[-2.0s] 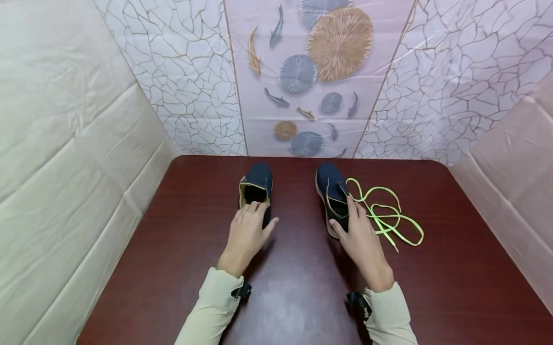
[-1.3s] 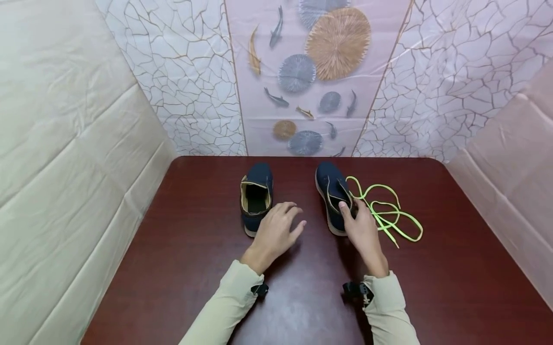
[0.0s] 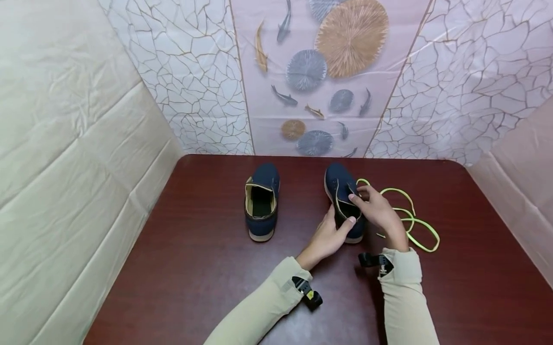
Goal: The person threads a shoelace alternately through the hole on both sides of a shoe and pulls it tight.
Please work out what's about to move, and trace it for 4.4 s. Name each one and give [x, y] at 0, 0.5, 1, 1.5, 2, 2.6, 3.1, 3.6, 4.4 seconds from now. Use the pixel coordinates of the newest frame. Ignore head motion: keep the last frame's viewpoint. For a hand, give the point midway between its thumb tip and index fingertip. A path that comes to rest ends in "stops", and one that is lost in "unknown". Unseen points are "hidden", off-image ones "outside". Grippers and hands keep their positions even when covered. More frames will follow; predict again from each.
navy blue shoe: [344, 199] [345, 200] [345, 200] [343, 203] [336, 212] [321, 226] [308, 224] stops
navy blue shoe: [262, 201] [262, 201] [262, 201] [262, 201] [262, 201] [260, 194] [251, 196] stops
neon green shoelace: [420, 228] [420, 228] [420, 228] [420, 228] [420, 228] [420, 228] [420, 228] [420, 228] [401, 228]
left hand: [349, 205] [345, 203] [346, 204] [340, 201] [325, 207] [309, 206] [296, 201] [289, 200] [306, 207]
right hand: [357, 190] [358, 191] [361, 191] [360, 193] [346, 206] [351, 201] [359, 202] [378, 202] [389, 220]

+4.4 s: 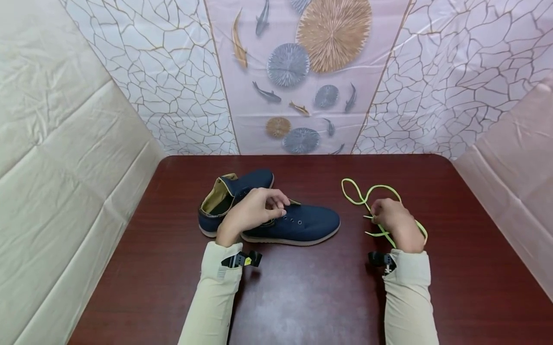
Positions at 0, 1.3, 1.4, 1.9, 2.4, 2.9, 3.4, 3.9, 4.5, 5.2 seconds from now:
neon green shoelace: [389, 226] [387, 223] [383, 221] [368, 220] [351, 238] [346, 239] [343, 239] [340, 241] stops
left hand: [293, 209] [304, 219] [303, 217] [304, 212] [304, 211] [304, 211] [304, 211] [304, 211] [303, 210] [299, 213]
right hand: [377, 218] [385, 191] [380, 188] [340, 200] [322, 214] [315, 219] [313, 220] [310, 219] stops

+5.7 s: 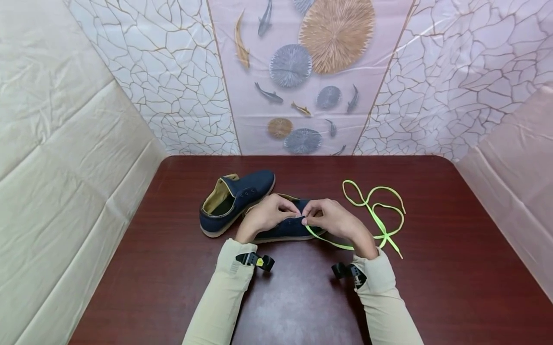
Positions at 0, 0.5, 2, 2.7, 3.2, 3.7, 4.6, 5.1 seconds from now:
neon green shoelace: [337, 244] [330, 236] [324, 232] [322, 233] [322, 235] [319, 234] stops
left hand: [305, 215] [298, 191] [298, 196] [297, 193] [298, 194] [293, 192] [300, 199] [295, 187]
right hand: [309, 220] [309, 217] [313, 186] [308, 208] [305, 210] stops

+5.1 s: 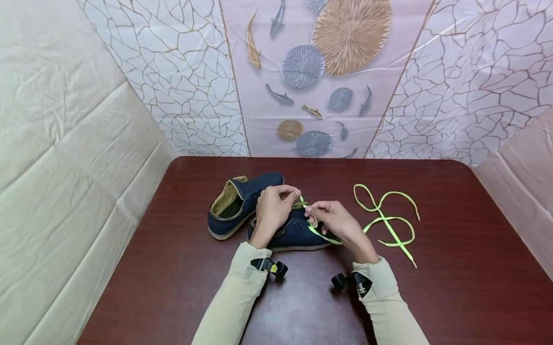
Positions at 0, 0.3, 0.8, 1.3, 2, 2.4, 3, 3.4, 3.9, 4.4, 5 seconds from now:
neon green shoelace: [327, 239] [325, 236] [321, 235] [312, 226] [301, 204] [301, 205] [308, 216] [308, 221] [316, 232] [321, 237] [313, 225]
left hand: [305, 191] [300, 182] [294, 173] [275, 163] [237, 156] [233, 154] [234, 155] [278, 165] [313, 200] [315, 213] [298, 217]

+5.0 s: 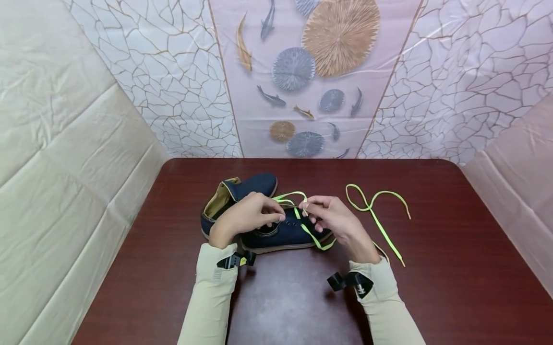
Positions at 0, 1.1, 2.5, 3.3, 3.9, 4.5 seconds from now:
neon green shoelace: [306, 225] [300, 210] [297, 215] [299, 212] [306, 217] [304, 218]
right hand: [306, 206] [301, 206] [301, 222] [300, 218] [318, 200] [313, 207]

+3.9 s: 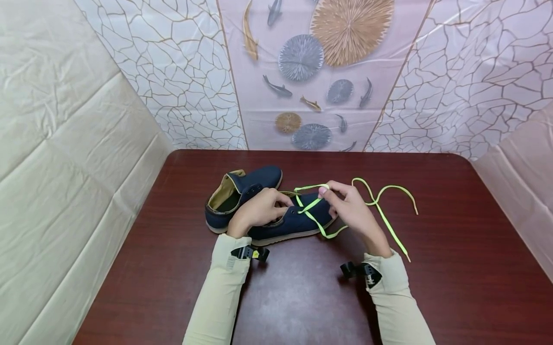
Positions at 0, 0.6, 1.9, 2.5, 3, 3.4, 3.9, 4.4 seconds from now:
neon green shoelace: [311, 212] [310, 212] [301, 211] [303, 206] stops
left hand: [297, 207] [292, 205] [286, 185] [279, 172] [275, 168] [271, 164] [269, 168] [279, 173]
right hand: [324, 194] [319, 202] [301, 203] [308, 204] [307, 210] [306, 213] [303, 194] [293, 181]

